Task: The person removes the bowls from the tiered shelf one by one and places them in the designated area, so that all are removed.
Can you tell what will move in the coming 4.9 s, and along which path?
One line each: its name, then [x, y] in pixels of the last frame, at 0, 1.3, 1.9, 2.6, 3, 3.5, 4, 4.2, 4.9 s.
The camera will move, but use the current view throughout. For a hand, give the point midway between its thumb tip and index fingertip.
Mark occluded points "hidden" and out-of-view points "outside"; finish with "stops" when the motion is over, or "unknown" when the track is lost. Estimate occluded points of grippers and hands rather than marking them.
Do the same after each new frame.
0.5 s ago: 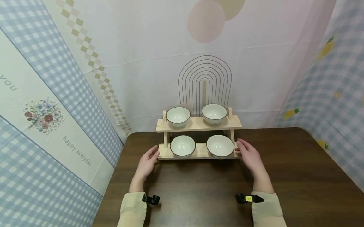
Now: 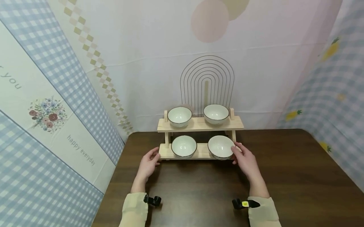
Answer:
white bowl with dark rim: [221, 147] [223, 149] [218, 165] [181, 181] [172, 181] [170, 177] stops
right hand: [234, 144] [235, 150] [229, 159] [193, 174] [184, 174] [182, 173] [182, 173] stops

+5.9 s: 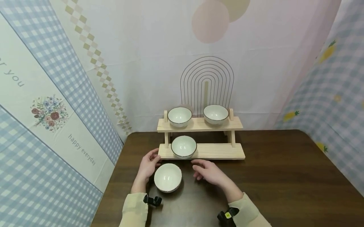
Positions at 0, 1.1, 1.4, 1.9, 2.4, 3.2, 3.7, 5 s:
right hand: [194, 164] [208, 144] [207, 144] [204, 143] [198, 139] [195, 139] [194, 141] [197, 142]

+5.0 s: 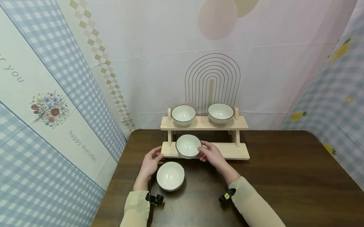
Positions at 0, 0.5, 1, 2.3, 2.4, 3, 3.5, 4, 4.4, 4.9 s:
white bowl with dark rim: [188, 146] [189, 146] [190, 146] [203, 151] [203, 151] [205, 161] [204, 172] [204, 179] stops
right hand: [200, 144] [201, 144] [201, 145] [214, 149] [214, 149] [215, 158] [213, 166] [212, 170] stops

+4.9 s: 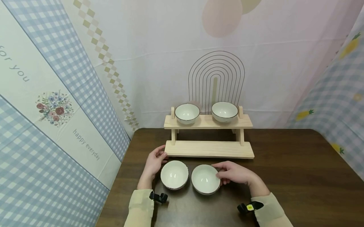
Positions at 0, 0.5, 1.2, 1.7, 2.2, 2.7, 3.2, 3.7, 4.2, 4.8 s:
right hand: [214, 171] [214, 171] [213, 171] [212, 171] [213, 170] [213, 169] [213, 168] [213, 168] [215, 165] [217, 154]

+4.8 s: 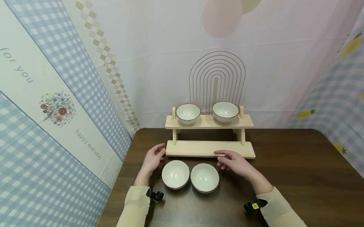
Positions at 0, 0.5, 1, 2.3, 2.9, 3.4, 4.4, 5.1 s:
white bowl with dark rim: [188, 113] [188, 113] [188, 113] [188, 114] [188, 114] [188, 114] [191, 115] [190, 122]
left hand: [166, 146] [166, 134] [167, 124] [169, 119] stops
right hand: [217, 155] [213, 146] [209, 128] [199, 110] [198, 111] [199, 112] [203, 116] [201, 123]

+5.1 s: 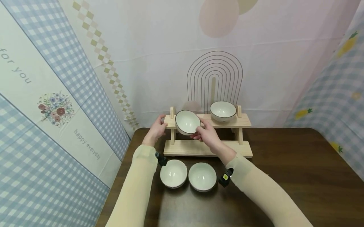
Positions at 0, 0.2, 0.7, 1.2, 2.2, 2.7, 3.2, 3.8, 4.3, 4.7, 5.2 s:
white bowl with dark rim: [188, 122] [186, 129] [188, 137] [197, 142] [227, 163] [235, 169] [234, 174] [230, 182] stops
right hand: [199, 123] [197, 128] [198, 138] [208, 144] [236, 159] [243, 163] [241, 166] [239, 173] [238, 176] stops

